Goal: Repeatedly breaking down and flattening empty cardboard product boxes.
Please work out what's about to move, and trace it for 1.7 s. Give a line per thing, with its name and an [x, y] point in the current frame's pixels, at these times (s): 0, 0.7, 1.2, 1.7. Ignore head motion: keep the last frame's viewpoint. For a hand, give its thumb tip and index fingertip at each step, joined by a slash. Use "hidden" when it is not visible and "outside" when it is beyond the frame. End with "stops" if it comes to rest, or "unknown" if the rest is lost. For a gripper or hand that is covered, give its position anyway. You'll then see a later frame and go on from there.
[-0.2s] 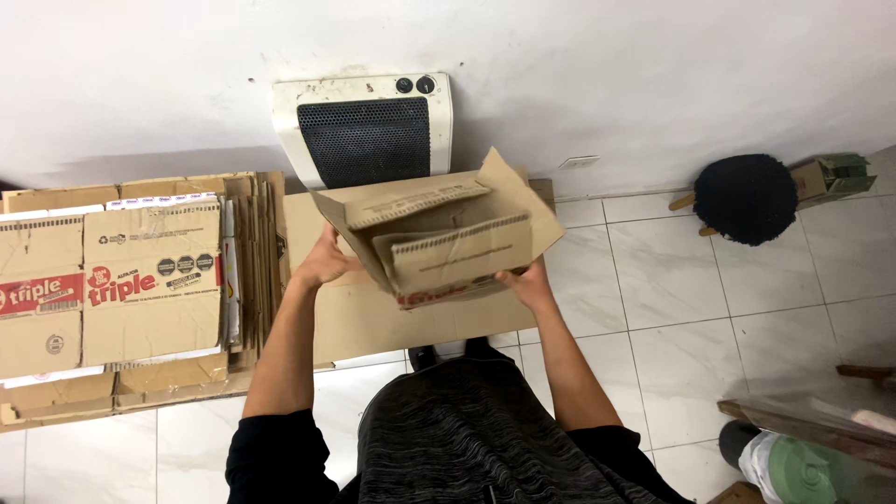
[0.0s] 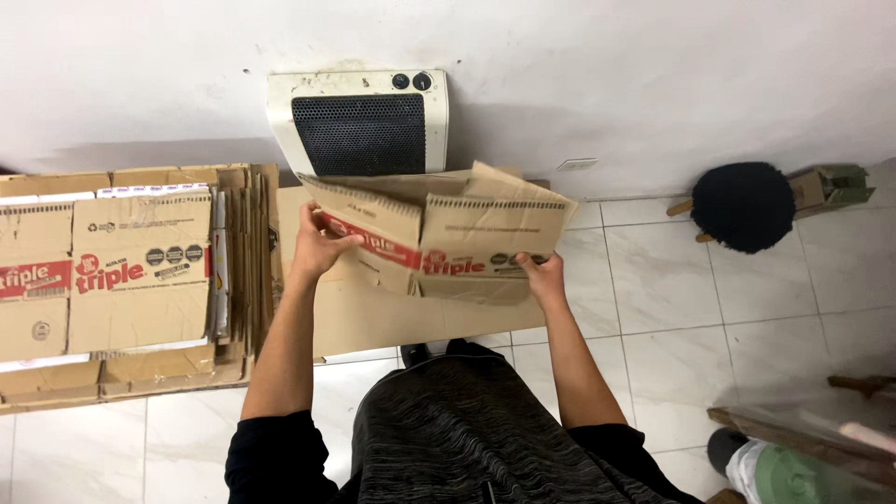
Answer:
brown cardboard box with red triple logo: [431, 238] [426, 248] [247, 262] [130, 286]
left hand: [371, 246]/[328, 205] [334, 251]/[315, 238] [135, 286]/[81, 261] [41, 312]/outside
right hand: [507, 253]/[530, 231] [518, 251]/[522, 230] [364, 243]/[374, 216] [210, 275]/[254, 241]

